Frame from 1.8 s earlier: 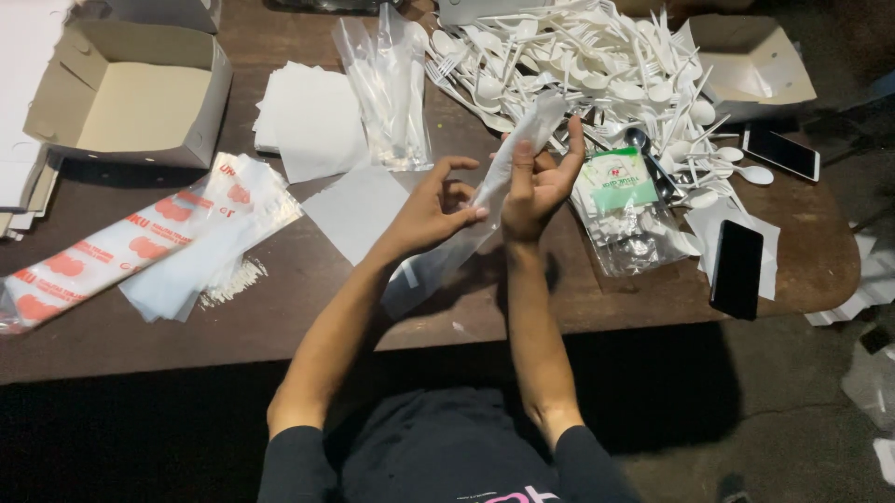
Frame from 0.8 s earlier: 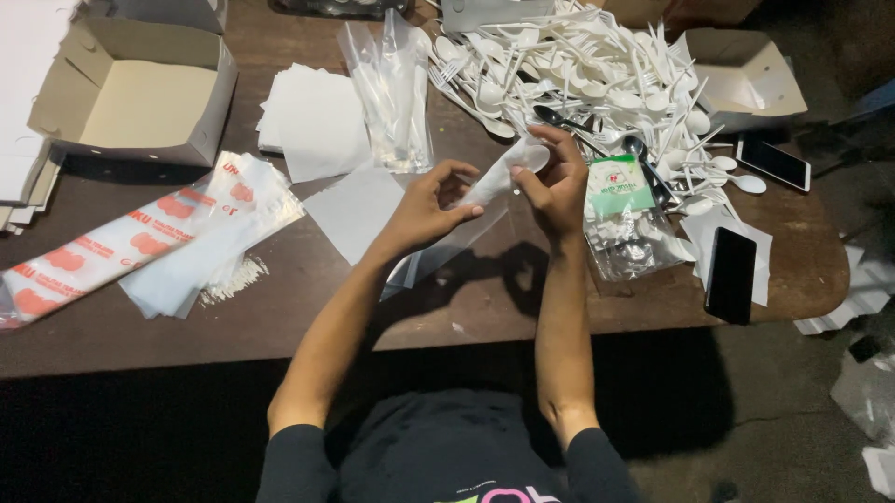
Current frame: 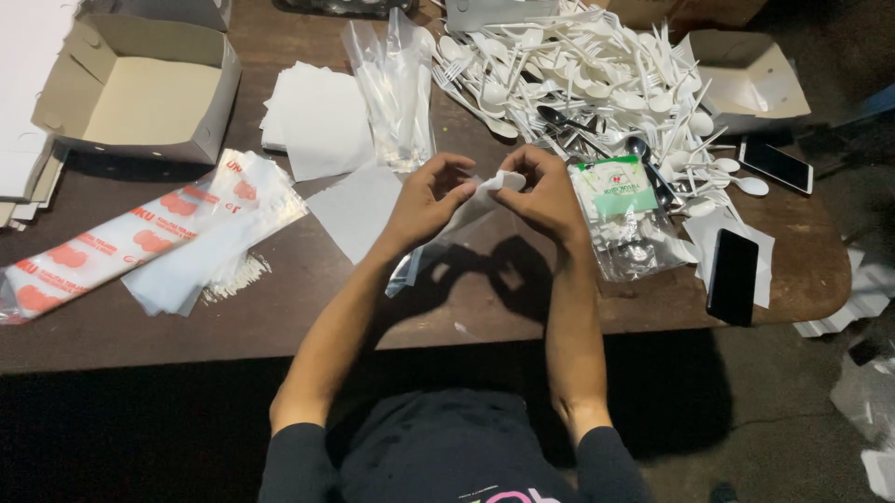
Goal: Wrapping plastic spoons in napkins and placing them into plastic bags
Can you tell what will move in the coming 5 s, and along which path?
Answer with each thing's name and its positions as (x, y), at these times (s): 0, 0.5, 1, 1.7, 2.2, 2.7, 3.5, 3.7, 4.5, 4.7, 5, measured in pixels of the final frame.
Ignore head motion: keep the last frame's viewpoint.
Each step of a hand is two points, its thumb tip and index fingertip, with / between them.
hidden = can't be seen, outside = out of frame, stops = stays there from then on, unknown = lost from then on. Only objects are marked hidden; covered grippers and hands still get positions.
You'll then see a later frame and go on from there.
clear plastic bag: (447, 231) (446, 223) (445, 219) (440, 221) (433, 220) (440, 215) (389, 222) (394, 225) (408, 235) (409, 238) (409, 244)
napkin-wrapped spoon: (480, 201) (472, 202) (462, 202) (448, 213) (441, 213) (443, 215) (386, 224) (391, 225) (403, 240) (404, 243) (404, 249)
paper-wrapped toothpick: (414, 268) (414, 268) (414, 268) (414, 268) (414, 268) (414, 268) (457, 204) (473, 189) (433, 210) stops
left hand: (475, 186)/(472, 164) (476, 183)/(472, 163) (472, 176)/(466, 155) (472, 175)/(466, 156) (464, 180)/(461, 159) (451, 215)/(448, 203) (400, 224)/(396, 198) (403, 229)/(402, 203) (421, 243)/(422, 214) (425, 239)/(425, 217) (426, 240)/(432, 215)
right hand: (493, 191)/(500, 174) (497, 189)/(498, 159) (490, 179)/(490, 172) (473, 199)/(472, 190) (465, 197)/(468, 203) (500, 175)/(493, 186) (475, 200)/(474, 197) (502, 180)/(499, 178) (455, 203)/(468, 201) (459, 201)/(467, 179) (466, 228)/(469, 157)

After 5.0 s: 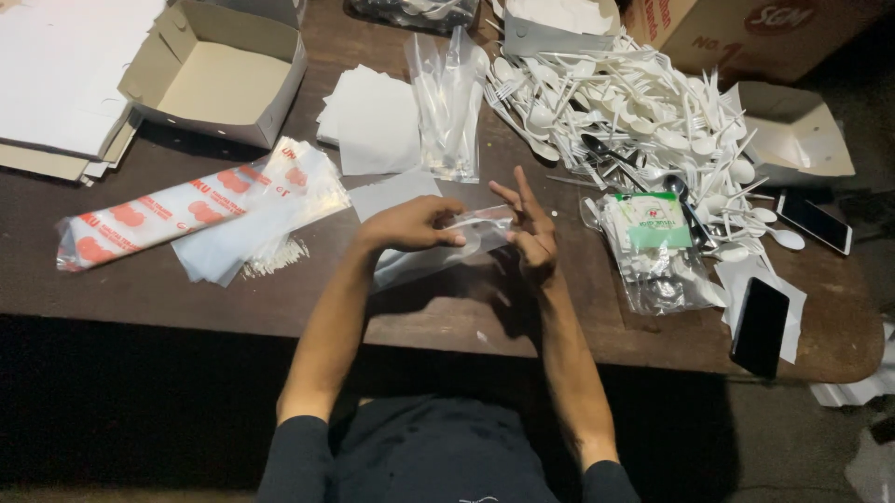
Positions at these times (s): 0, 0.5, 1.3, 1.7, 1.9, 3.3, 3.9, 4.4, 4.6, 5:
clear plastic bag: (447, 245) (451, 245) (465, 234) (498, 229) (500, 232) (494, 255) (495, 246) (475, 224) (467, 204) (481, 108)
napkin-wrapped spoon: (442, 249) (439, 251) (457, 243) (498, 243) (500, 240) (498, 254) (495, 251) (473, 216) (466, 190) (478, 100)
left hand: (466, 243)/(473, 220) (466, 243)/(474, 218) (488, 221)/(487, 204) (499, 198)/(507, 192) (494, 198)/(496, 202) (492, 206)/(492, 197) (497, 200)/(489, 198) (468, 179)/(459, 174) (454, 159)/(447, 156) (444, 195)/(437, 192)
right hand: (508, 235)/(521, 168) (513, 234)/(552, 171) (523, 205)/(542, 183) (539, 192)/(525, 200) (544, 193)/(529, 199) (528, 215)/(516, 207) (510, 204)/(528, 187) (459, 224)/(471, 183) (466, 198)/(465, 162) (477, 97)/(487, 75)

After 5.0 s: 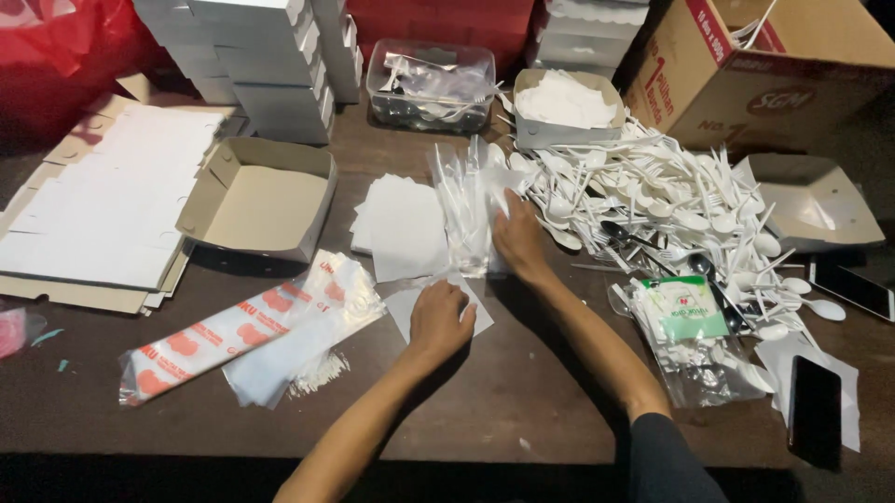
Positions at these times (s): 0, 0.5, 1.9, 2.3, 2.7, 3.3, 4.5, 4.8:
clear plastic bag: (501, 210) (478, 205) (485, 208) stops
napkin-wrapped spoon: (499, 212) (475, 210) hidden hidden hidden hidden hidden hidden
clear plastic bag: hidden hidden (298, 341) (278, 337) (455, 299) (552, 337) (554, 347) (554, 347)
clear plastic utensil: hidden hidden hidden hidden hidden hidden (630, 339) (569, 338)
left hand: (475, 308)/(466, 304) (475, 309)/(464, 303) (278, 373)/(277, 368) (234, 362)/(218, 353) (413, 284)/(407, 266) (543, 326)/(540, 315) (620, 317)/(624, 310) (563, 308)/(564, 301)
right hand: (499, 212)/(505, 189) (456, 200)/(493, 183) (328, 347)/(320, 338) (328, 321)/(318, 317) (504, 333)/(513, 323) (573, 384)/(591, 367) (650, 360)/(653, 355) (578, 371)/(583, 357)

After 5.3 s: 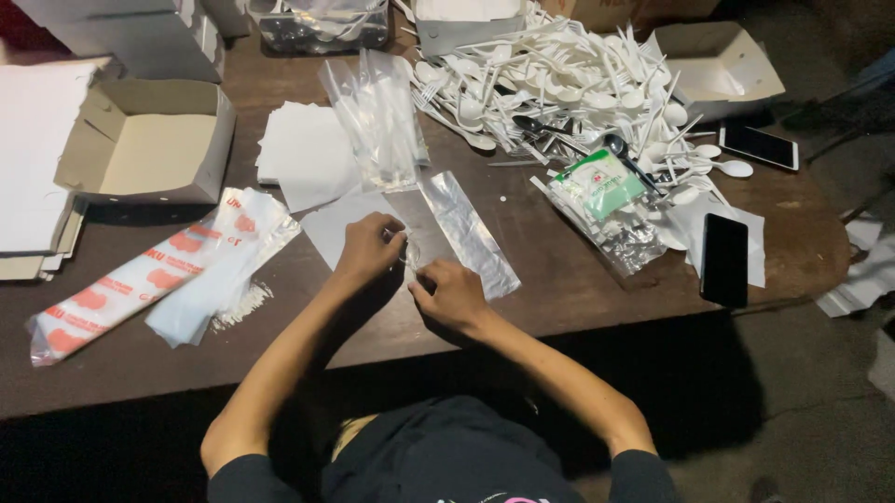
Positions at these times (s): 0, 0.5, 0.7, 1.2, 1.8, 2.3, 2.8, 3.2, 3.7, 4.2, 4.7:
white square napkin: (347, 231) (347, 231) (347, 231) (347, 231) (347, 231) (347, 231) (347, 231) (347, 231) (347, 231) (353, 227) (368, 244)
clear plastic fork: hidden hidden hidden hidden (503, 143) (454, 175) (408, 243) (399, 239) (396, 247) (396, 247) (406, 241)
left hand: (404, 234)/(402, 227) (508, 176)/(504, 169) (533, 158)/(529, 147) (524, 150)/(527, 140) (490, 139)/(491, 133) (437, 188)/(436, 175) (407, 265)/(406, 240) (369, 242)/(366, 230) (386, 234)/(384, 225) (372, 231)/(369, 221) (364, 266)/(354, 264)
right hand: (413, 285)/(418, 276) (519, 192)/(523, 192) (525, 187)/(526, 191) (523, 187)/(524, 191) (516, 190)/(520, 192) (466, 194)/(486, 173) (409, 237)/(446, 196) (410, 242)/(405, 222) (403, 257)/(404, 251) (407, 266)/(407, 253) (416, 249)/(414, 233)

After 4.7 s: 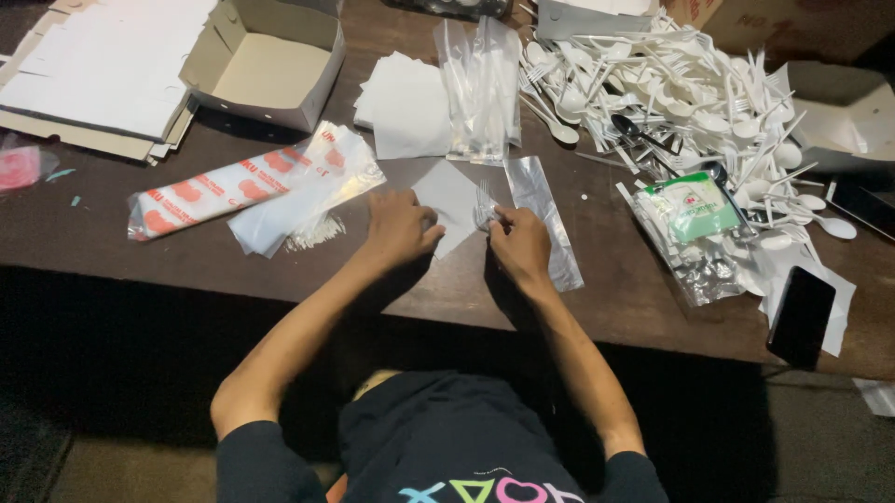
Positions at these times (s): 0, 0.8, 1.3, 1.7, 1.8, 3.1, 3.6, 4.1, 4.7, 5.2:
white square napkin: (447, 208) (462, 248) (468, 252) (465, 239) (466, 240) (476, 243) (473, 242) (470, 244) (464, 250) (459, 248)
clear plastic fork: (487, 214) (490, 217) (489, 220) (468, 223) (463, 222) (471, 234) (473, 236) (473, 238) hidden hidden
left hand: (443, 227)/(432, 224) (455, 260)/(452, 247) (453, 253)/(460, 243) (446, 244)/(442, 231) (435, 238)/(436, 221) (451, 211)/(446, 194) (457, 215)/(452, 193) (456, 214)/(451, 196) (455, 214)/(448, 193) (464, 212)/(442, 212)
right hand: (495, 224)/(496, 208) (497, 222)/(498, 206) (495, 224)/(496, 210) (475, 231)/(474, 217) (469, 231)/(468, 218) (490, 224)/(508, 206) (493, 224)/(501, 193) (480, 230)/(517, 172) (474, 248)/(471, 245) (462, 252)/(465, 248)

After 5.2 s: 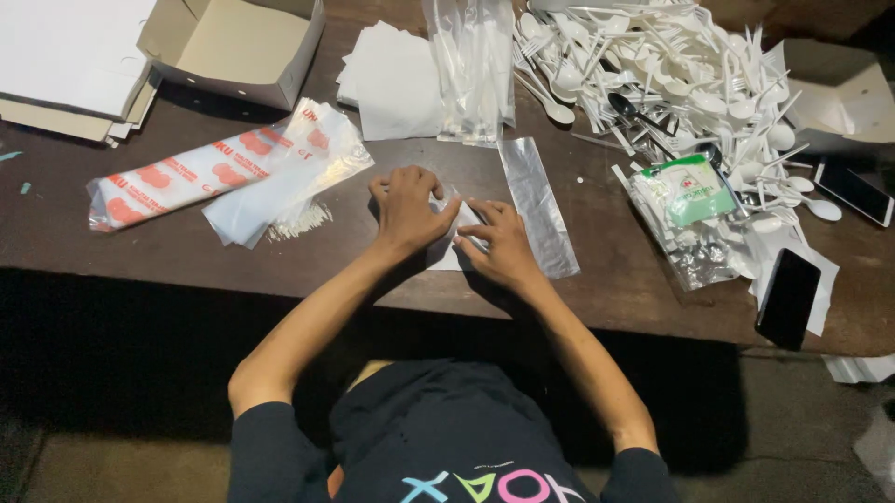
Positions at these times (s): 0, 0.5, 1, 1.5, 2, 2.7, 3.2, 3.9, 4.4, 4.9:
white square napkin: (454, 236) (459, 234) (457, 234) (458, 237) (466, 233) (469, 232) (468, 232) (469, 225) (471, 225) (478, 228)
left hand: (459, 199)/(436, 199) (455, 220)/(449, 209) (450, 225)/(449, 214) (459, 220)/(475, 210) (451, 221)/(467, 202) (461, 218)/(471, 191) (452, 220)/(461, 199) (459, 206)/(463, 190) (464, 224)/(471, 192) (473, 228)/(485, 199)
right hand: (457, 240)/(460, 236) (474, 225)/(474, 222) (475, 228)/(472, 222) (477, 228)/(475, 218) (481, 217)/(478, 204) (483, 220)/(479, 208) (484, 224)/(479, 211) (491, 219)/(483, 208) (492, 218)/(487, 213) (492, 222)/(489, 217)

